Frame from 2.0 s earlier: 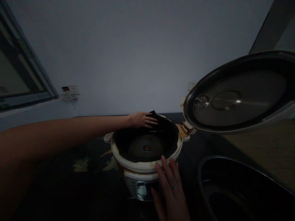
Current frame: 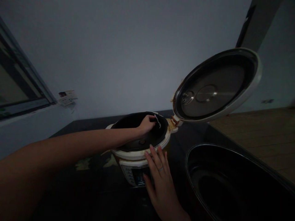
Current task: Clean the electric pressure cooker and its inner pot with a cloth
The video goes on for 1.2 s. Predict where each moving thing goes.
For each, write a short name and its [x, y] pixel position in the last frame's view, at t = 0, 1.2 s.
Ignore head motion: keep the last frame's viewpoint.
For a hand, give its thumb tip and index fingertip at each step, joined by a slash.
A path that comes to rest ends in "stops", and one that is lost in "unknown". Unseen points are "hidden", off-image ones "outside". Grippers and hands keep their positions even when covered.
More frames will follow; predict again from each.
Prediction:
left hand: [156, 124]/[156, 119] [157, 116]/[158, 124]

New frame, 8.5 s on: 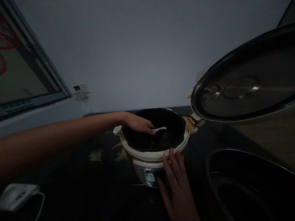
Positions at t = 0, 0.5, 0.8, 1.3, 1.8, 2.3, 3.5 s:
black cloth with white tag: [151, 136] [156, 136] [158, 136] [148, 137] [156, 137] [150, 141] [149, 144]
left hand: [157, 135]/[152, 141] [156, 138]/[161, 137] [159, 139]/[163, 132] [148, 142]/[147, 139] [155, 142]/[159, 132] [143, 148]/[149, 147] [142, 151]/[153, 156]

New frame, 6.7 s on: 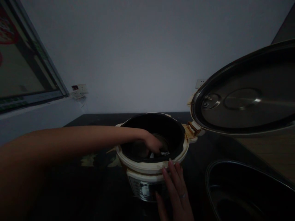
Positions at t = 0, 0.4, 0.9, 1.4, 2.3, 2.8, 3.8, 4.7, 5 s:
black cloth with white tag: [157, 153] [139, 145] [159, 142] [160, 150] [117, 124] [100, 117] [117, 128] [110, 145] [109, 151]
left hand: [157, 156]/[157, 160] [144, 147]/[143, 146] [164, 145]/[164, 142] [166, 150]/[166, 150] [111, 131]/[118, 122] [97, 120]/[104, 118] [114, 129]/[123, 125] [105, 157]/[118, 138] [103, 163]/[118, 144]

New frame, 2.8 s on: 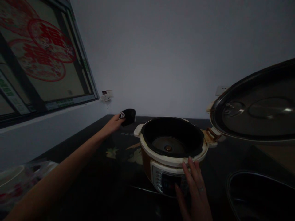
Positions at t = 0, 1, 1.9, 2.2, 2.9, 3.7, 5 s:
black cloth with white tag: [128, 117] [141, 127] [135, 139] [135, 144] [138, 156] [178, 172] [214, 157]
left hand: [126, 119]/[130, 118] [139, 127]/[145, 125] [132, 149]/[142, 135] [131, 153]/[142, 139] [137, 169]/[145, 148] [183, 207]/[189, 169] [216, 164]/[214, 142]
right hand: [180, 183]/[183, 166] [180, 184]/[182, 167] [180, 184]/[183, 166] [179, 183]/[182, 165] [180, 184]/[182, 165] [196, 192]/[198, 174] [215, 211]/[213, 197]

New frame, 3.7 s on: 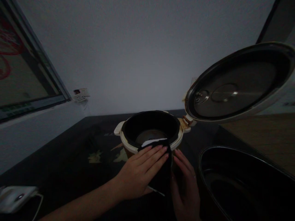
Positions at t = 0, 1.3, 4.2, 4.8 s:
black cloth with white tag: [158, 161] [188, 140] [174, 116] [164, 111]
left hand: [163, 190]/[167, 156] [190, 146]/[188, 128] [172, 119]/[171, 119] [164, 115]/[160, 113]
right hand: [174, 174]/[173, 158] [187, 185]/[184, 175] [173, 183]/[160, 183] [173, 181]/[161, 182]

